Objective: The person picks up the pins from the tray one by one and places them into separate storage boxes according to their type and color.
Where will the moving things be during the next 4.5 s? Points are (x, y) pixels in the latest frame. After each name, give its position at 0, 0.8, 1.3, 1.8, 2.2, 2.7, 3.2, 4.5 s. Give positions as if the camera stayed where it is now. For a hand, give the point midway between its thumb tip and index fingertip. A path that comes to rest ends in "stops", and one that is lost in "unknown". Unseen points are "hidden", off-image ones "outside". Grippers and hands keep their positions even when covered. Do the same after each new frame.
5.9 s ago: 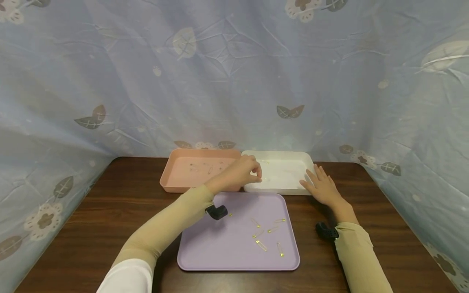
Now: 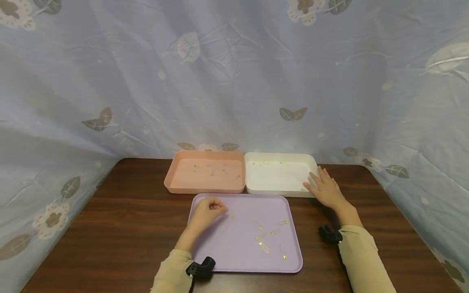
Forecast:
gold safety pin: (231, 219) (231, 219) (234, 221) (234, 220) (235, 215) (235, 207) (243, 194) (262, 167)
left hand: (225, 209) (228, 219) (227, 222) (228, 219) (227, 217) (229, 207) (237, 195) (258, 168)

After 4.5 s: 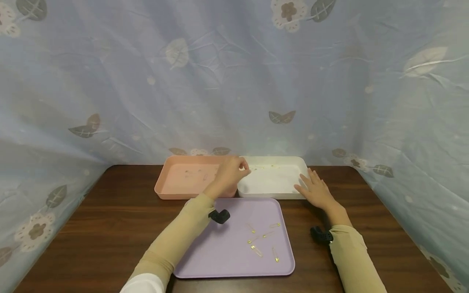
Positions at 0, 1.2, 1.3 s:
gold safety pin: (253, 170) (272, 157) (275, 156)
left hand: (249, 171) (267, 155) (269, 155)

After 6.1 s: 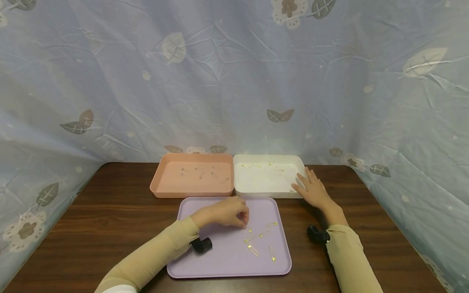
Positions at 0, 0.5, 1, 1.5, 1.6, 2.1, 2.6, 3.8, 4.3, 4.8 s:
gold safety pin: (248, 229) (249, 227) (251, 223) (252, 210) (253, 207) (257, 194) (263, 180) (269, 163) (271, 160) (272, 159)
left hand: (244, 225) (244, 226) (245, 219) (248, 206) (249, 203) (254, 190) (259, 177) (266, 161) (268, 158) (269, 155)

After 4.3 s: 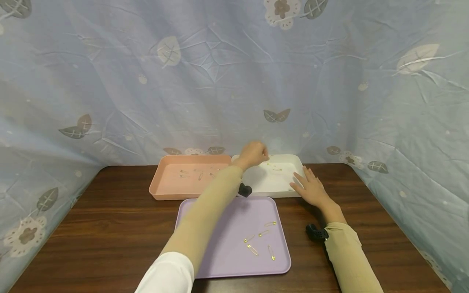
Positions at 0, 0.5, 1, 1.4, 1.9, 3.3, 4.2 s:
gold safety pin: (269, 160) (270, 158) (271, 171) stops
left hand: (266, 158) (267, 155) (265, 156) (261, 157) (257, 166) (244, 201) (245, 224)

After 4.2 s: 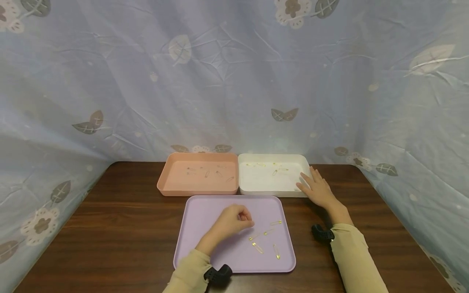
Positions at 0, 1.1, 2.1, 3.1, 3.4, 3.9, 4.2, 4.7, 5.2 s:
gold safety pin: (254, 237) (256, 237) (257, 229) (253, 194) (254, 187) (252, 177) (254, 171) (258, 165) (261, 160)
left hand: (251, 222) (251, 237) (251, 228) (250, 194) (250, 187) (248, 178) (249, 173) (253, 165) (255, 160)

